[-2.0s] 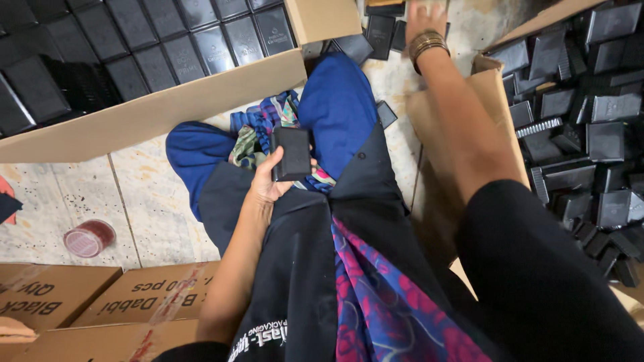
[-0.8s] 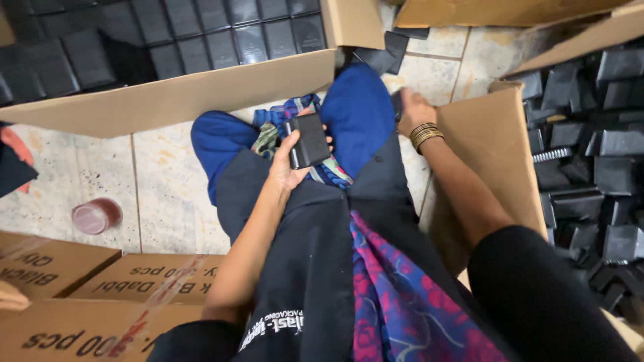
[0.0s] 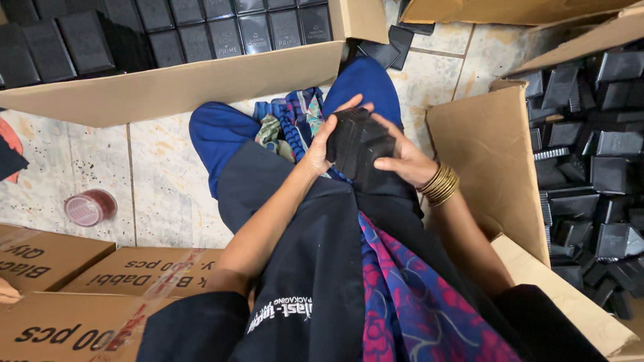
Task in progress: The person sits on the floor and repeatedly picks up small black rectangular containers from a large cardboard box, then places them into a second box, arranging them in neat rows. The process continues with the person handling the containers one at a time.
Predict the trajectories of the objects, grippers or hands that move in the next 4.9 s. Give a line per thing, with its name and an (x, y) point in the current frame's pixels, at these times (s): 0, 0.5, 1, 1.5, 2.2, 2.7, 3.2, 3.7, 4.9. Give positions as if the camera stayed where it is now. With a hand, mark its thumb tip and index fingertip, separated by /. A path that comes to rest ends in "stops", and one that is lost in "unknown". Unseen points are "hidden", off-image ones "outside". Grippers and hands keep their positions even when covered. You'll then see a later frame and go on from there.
stack of black rectangular containers: (358, 146) (381, 142) (378, 131) outside (127, 41) stops
stack of black rectangular containers: hidden hidden hidden hidden hidden hidden (433, 65) (318, 141) (304, 140)
left hand: (330, 113)/(359, 97) (341, 82)/(371, 70) (330, 96)/(336, 77) (226, 148)/(179, 153) (191, 157)/(156, 151) (170, 154)/(167, 156) (228, 121)/(223, 115) (316, 119)/(338, 104) (289, 113)/(318, 114)
right hand: (377, 166)/(376, 113) (384, 177)/(398, 91) (371, 167)/(411, 86) outside (194, 37)/(202, 1) (399, 23)/(460, 5) (415, 52)/(465, 51) (369, 56)/(392, 21) (429, 71)/(474, 51)

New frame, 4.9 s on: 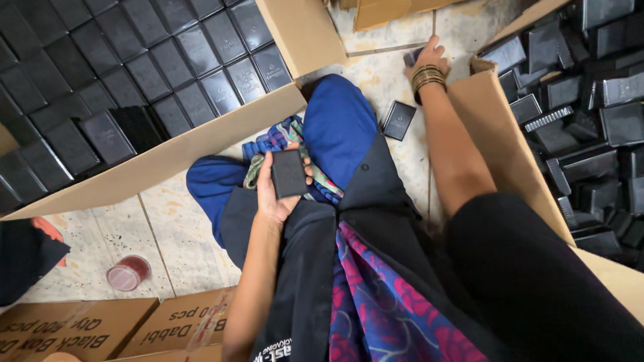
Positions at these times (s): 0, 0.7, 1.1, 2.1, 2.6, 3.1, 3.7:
stack of black rectangular containers: (289, 173) (295, 159) (315, 153) (325, 156) (356, 143) (349, 118) (178, 95)
left hand: (268, 153)/(296, 145) (274, 141)/(302, 128) (296, 136)/(325, 117) (315, 167)/(315, 135) (311, 132)/(323, 99) (298, 130)/(281, 109) (247, 172)/(211, 168)
right hand: (399, 65)/(440, 31) (363, 77)/(398, 50) (349, 87)/(367, 74) (344, 164)/(339, 131) (351, 184)/(367, 100) (347, 149)/(342, 94) (149, 118)/(188, 83)

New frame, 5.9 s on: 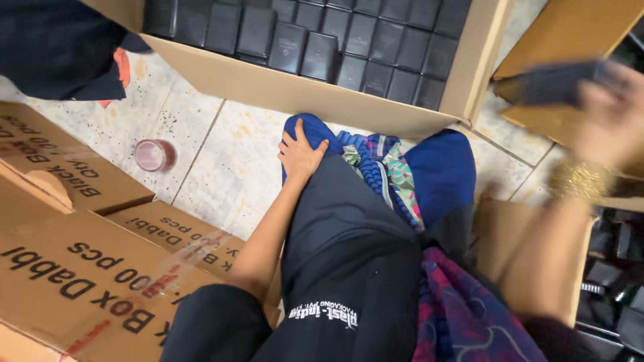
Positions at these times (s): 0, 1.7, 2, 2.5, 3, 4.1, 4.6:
stack of black rectangular containers: hidden hidden hidden hidden hidden (550, 240) (533, 228)
left hand: (328, 143)/(296, 117) (346, 102)/(332, 77) (465, 124)/(457, 93) (545, 211)/(563, 209) (504, 198)/(513, 196) (480, 202)/(484, 198) (540, 248)/(556, 202)

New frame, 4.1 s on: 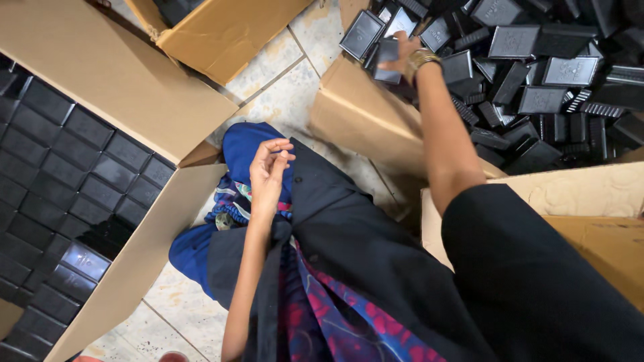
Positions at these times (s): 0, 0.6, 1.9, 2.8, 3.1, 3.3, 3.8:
stack of black rectangular containers: (388, 60) (292, 151) (263, 195) (279, 150) (281, 161) (282, 164) (193, 148)
left hand: (285, 152)/(286, 144) (306, 159)/(283, 112) (245, 187)/(256, 174) (249, 145)/(259, 130) (237, 155)/(263, 130) (230, 163)/(249, 126) (216, 213)/(196, 211)
right hand: (372, 68)/(396, 27) (343, 153)/(327, 111) (497, 65)/(508, 31) (355, 141)/(358, 97) (294, 197)/(279, 116) (302, 204)/(286, 122) (217, 182)/(177, 102)

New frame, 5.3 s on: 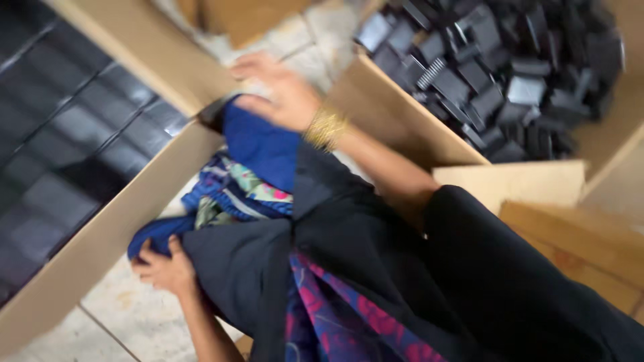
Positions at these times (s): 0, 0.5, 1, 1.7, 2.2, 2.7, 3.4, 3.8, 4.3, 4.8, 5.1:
stack of black rectangular containers: hidden hidden hidden (489, 105) (310, 162) (284, 172) (198, 223) (220, 199) (252, 187) (250, 192) (246, 190)
left hand: (175, 237)/(145, 242) (157, 238)/(129, 239) (151, 239)/(123, 238) (240, 177)/(231, 161) (285, 132)/(287, 123) (285, 157)/(274, 126) (170, 233)/(171, 201) (192, 210)/(179, 191) (196, 192)/(200, 169) (201, 201)/(206, 185) (199, 203)/(206, 183)
right hand: (253, 103)/(244, 74) (529, 121)/(567, 135) unknown

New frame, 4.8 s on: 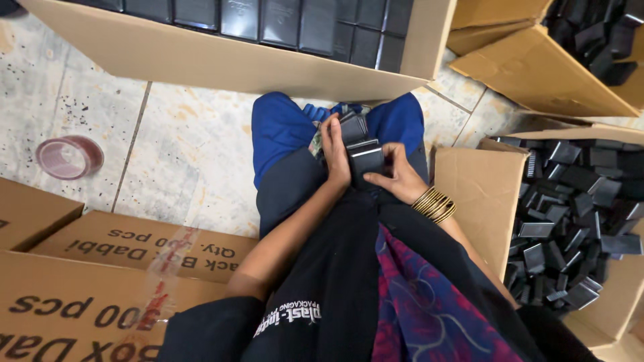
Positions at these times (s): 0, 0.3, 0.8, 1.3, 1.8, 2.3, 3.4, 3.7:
stack of black rectangular containers: (360, 151) (363, 147) (396, 71) (354, 36) (328, 20) hidden hidden hidden
left hand: (333, 120)/(339, 113) (334, 120)/(345, 113) (305, 102)/(302, 71) (310, 124)/(285, 102) (315, 115)/(288, 95) (300, 107)/(275, 93) (357, 131)/(358, 122) (384, 142)/(387, 134)
right hand: (371, 176)/(382, 148) (369, 167)/(381, 132) (394, 88)/(408, 32) (341, 27)/(355, 43) outside/(371, 10) (410, 38)/(433, 7) (458, 211)/(473, 218) (461, 214)/(484, 212)

